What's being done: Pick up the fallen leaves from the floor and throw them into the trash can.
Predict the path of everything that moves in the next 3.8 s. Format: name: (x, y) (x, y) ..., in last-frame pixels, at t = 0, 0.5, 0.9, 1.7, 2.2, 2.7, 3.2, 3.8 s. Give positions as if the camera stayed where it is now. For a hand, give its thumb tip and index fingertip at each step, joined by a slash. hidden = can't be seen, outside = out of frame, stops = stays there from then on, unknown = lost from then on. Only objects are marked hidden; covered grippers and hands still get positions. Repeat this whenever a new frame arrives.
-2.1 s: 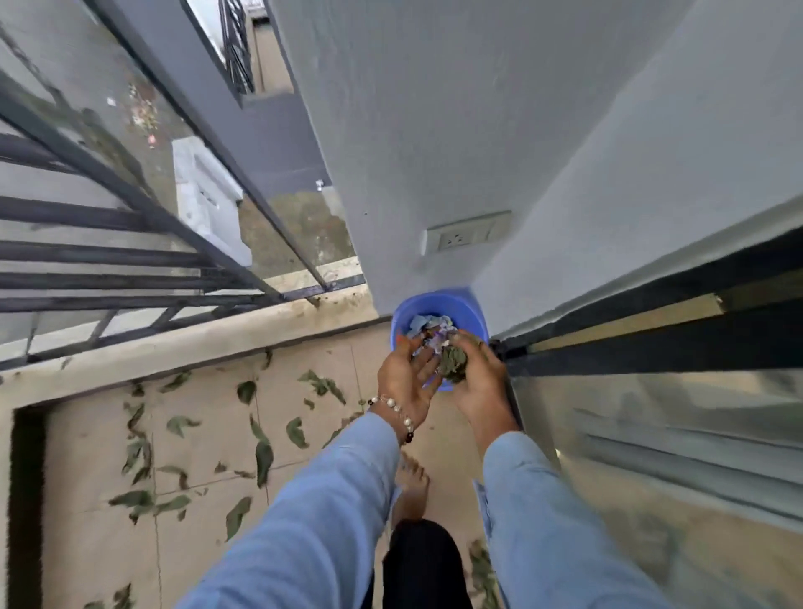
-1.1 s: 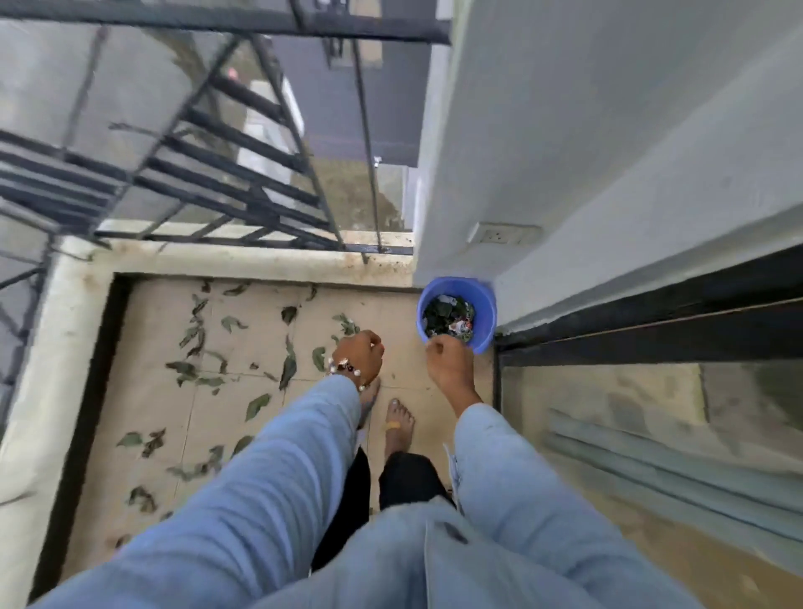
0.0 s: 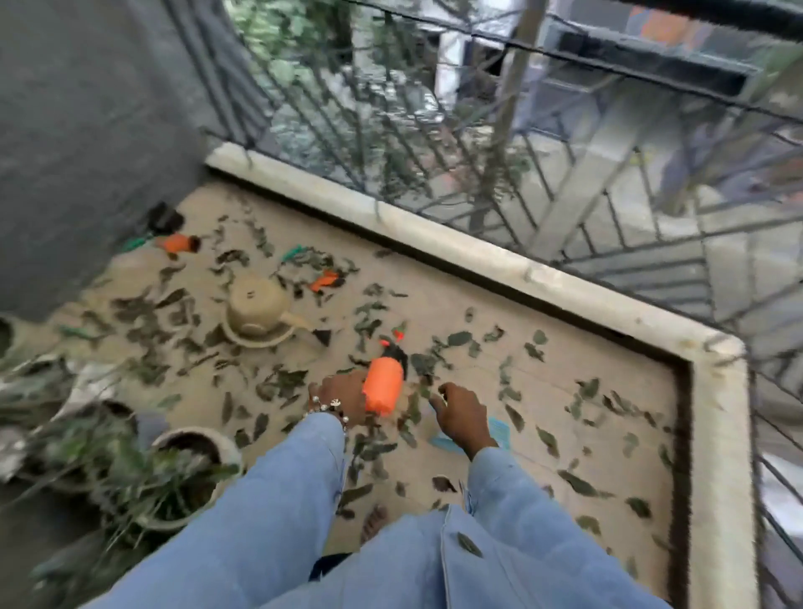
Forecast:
left hand: (354, 395)/(356, 383) (239, 382)/(237, 375) (210, 324)/(209, 325) (66, 245)/(68, 243) (33, 181)/(33, 181) (52, 123)/(58, 126) (72, 96)/(83, 101) (140, 141)/(147, 144)
right hand: (425, 393)/(436, 393) (309, 349)/(321, 347) (266, 286)/(280, 289) (130, 227)/(145, 233) (82, 168)/(99, 176) (98, 114)/(112, 124) (117, 107)/(126, 116) (171, 153)/(178, 158)

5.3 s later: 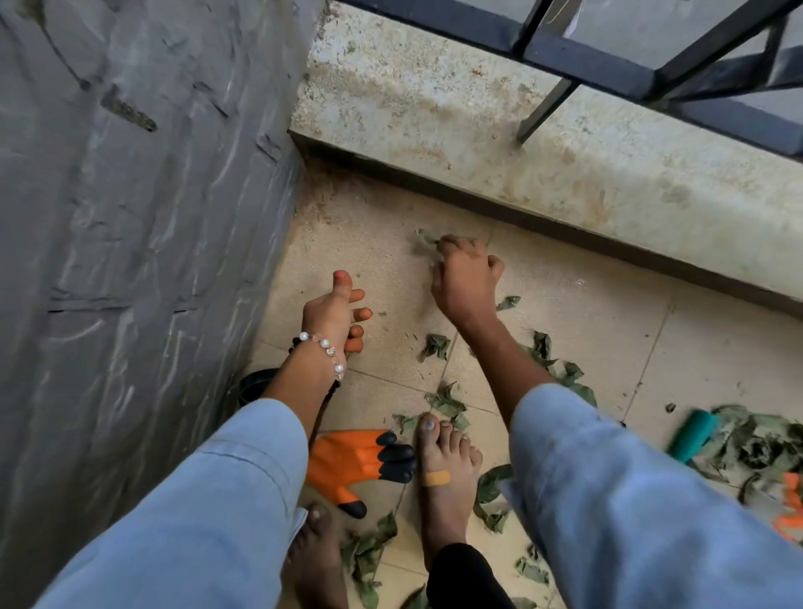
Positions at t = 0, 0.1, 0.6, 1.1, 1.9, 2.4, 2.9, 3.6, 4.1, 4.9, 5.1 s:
bunch of green leaves: (430, 240) (444, 247) (454, 296) (354, 367) (371, 394) (387, 393) (387, 404) (387, 487) (330, 465) (358, 427) (374, 468)
left hand: (344, 271)/(367, 296) (345, 272)/(370, 299) (369, 293)/(393, 319) (364, 353)/(384, 377) (377, 326)/(392, 363) (394, 332)/(409, 367) (395, 351)/(412, 387) (381, 420)/(416, 452) (346, 445)/(355, 493) (370, 407)/(383, 447) (372, 405)/(397, 449)
right hand: (440, 260)/(438, 243) (459, 269)/(456, 242) (471, 303)/(459, 295) (438, 375)/(425, 366) (511, 315)/(507, 289) (490, 370)/(483, 365) (494, 340)/(486, 314) (395, 502)/(385, 465) (430, 462)/(427, 439) (450, 414)/(447, 396) (425, 427)/(422, 414)

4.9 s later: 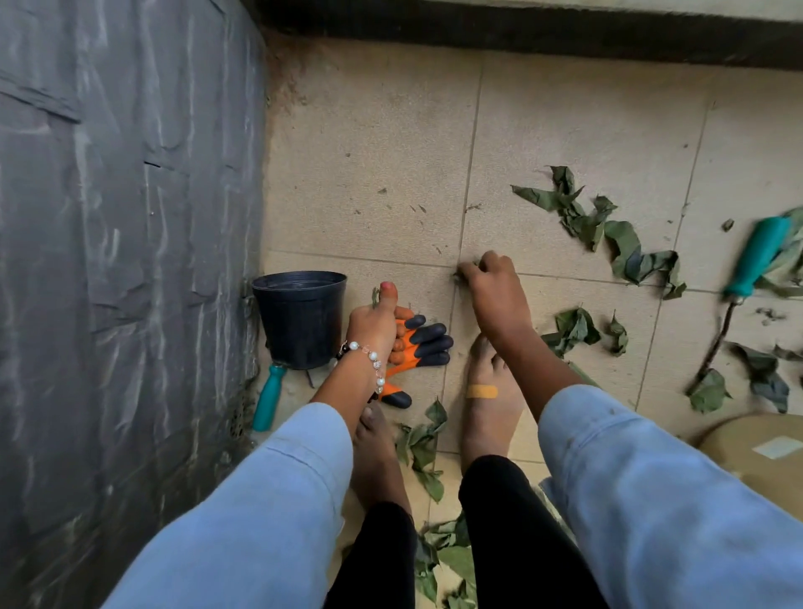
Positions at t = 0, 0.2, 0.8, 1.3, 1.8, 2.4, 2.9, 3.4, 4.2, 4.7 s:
bunch of green leaves: (378, 299) (402, 333) (416, 330) (421, 317) (449, 278) (535, 279) (495, 281) (509, 278) (557, 284) outside
left hand: (385, 277)/(407, 315) (385, 268)/(422, 312) (416, 282)/(431, 298) (429, 275)/(442, 287) (462, 261)/(475, 256) (540, 228)/(547, 248) (513, 250)/(518, 252) (522, 240)/(536, 253) (587, 228)/(585, 265) outside
right hand: (474, 279)/(468, 265) (448, 286)/(442, 274) (489, 295)/(494, 280) (549, 221)/(555, 215) (528, 224)/(539, 202) (570, 241)/(551, 242) (579, 252)/(574, 240) (614, 269)/(612, 241) (659, 280)/(663, 268) outside

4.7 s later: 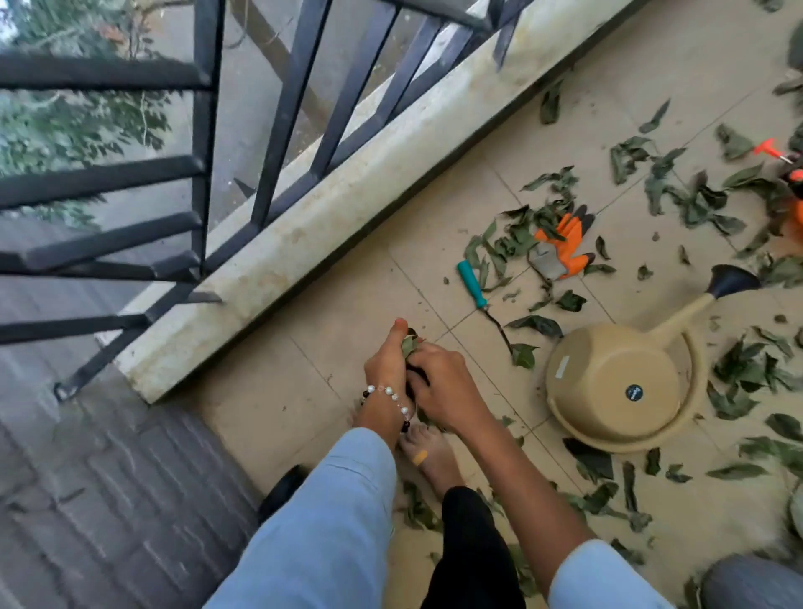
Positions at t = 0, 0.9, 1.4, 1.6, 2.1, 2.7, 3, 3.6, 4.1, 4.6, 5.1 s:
bunch of green leaves: (409, 345) (413, 313) (411, 326) (411, 335) (390, 326) (365, 328) (376, 333) (381, 343) (420, 353) (411, 350) (414, 358)
left hand: (413, 319)/(421, 344) (426, 311)/(433, 305) (415, 322)/(427, 331) (437, 327)/(429, 340) (416, 318)/(403, 329) (395, 317)/(384, 327) (404, 323)/(393, 333) (412, 337)/(398, 346) (440, 344)/(435, 355) (431, 340)/(426, 350) (435, 353)/(427, 361)
right hand: (413, 370)/(405, 373) (471, 374)/(470, 370) (443, 382)/(450, 374) (456, 367)/(459, 362) (403, 360)/(402, 357) (382, 359)/(383, 361) (378, 372)/(381, 368) (398, 349)/(402, 352) (429, 389)/(445, 380) (459, 413)/(461, 418) (427, 421)/(426, 418)

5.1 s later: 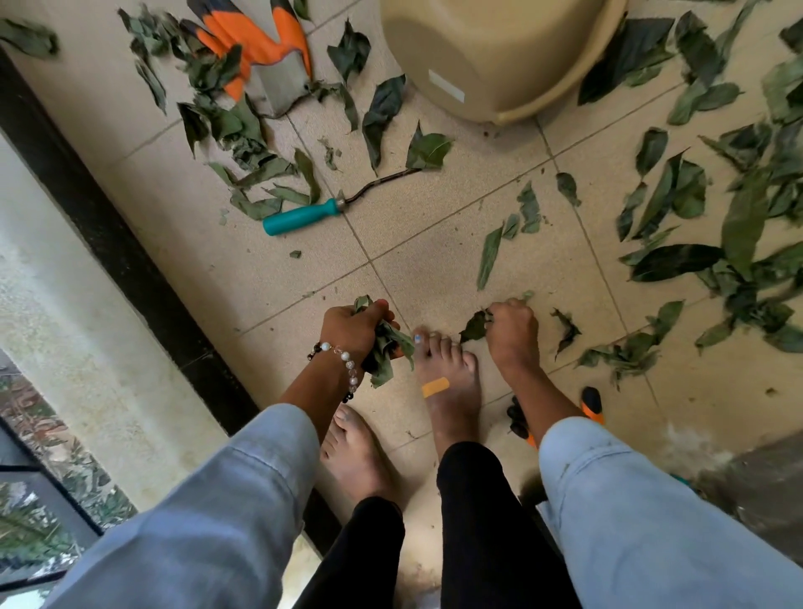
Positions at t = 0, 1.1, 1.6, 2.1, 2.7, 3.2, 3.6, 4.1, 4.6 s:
bunch of green leaves: (384, 340) (430, 189) (410, 181) (442, 178) hidden hidden hidden hidden hidden
left hand: (384, 304)/(392, 321) (444, 134)/(430, 171) (426, 137)/(421, 162) (458, 138)/(446, 160) unknown
right hand: (497, 320)/(494, 319) (540, 217)/(537, 227) (501, 228)/(503, 227) (509, 221)/(516, 205) unknown

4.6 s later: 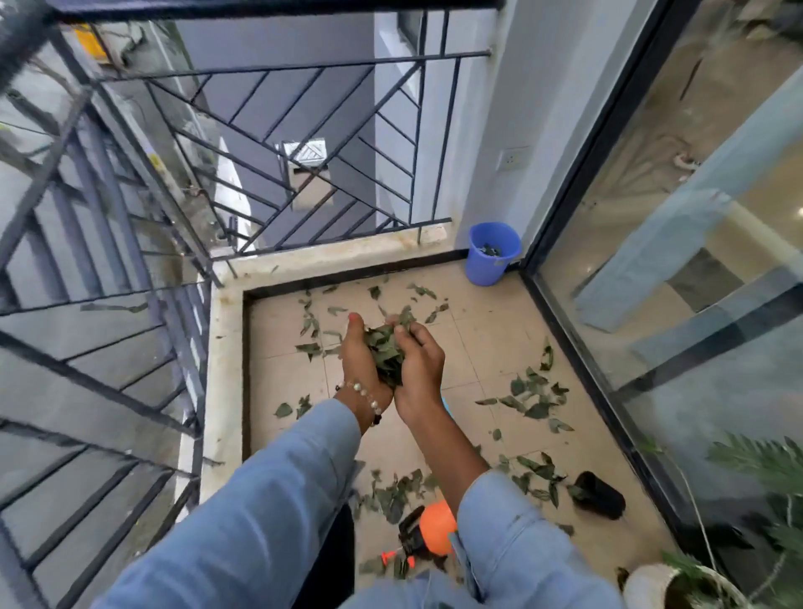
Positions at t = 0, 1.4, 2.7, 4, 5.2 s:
bunch of green leaves: (385, 349) (496, 177) (518, 166) hidden hidden
left hand: (355, 313)/(396, 317) (495, 164)/(504, 170) (537, 177)/(527, 189) (362, 411)/(372, 437) outside
right hand: (394, 330)/(387, 319) (500, 169)/(501, 166) (533, 196)/(528, 195) (302, 423)/(297, 441) outside

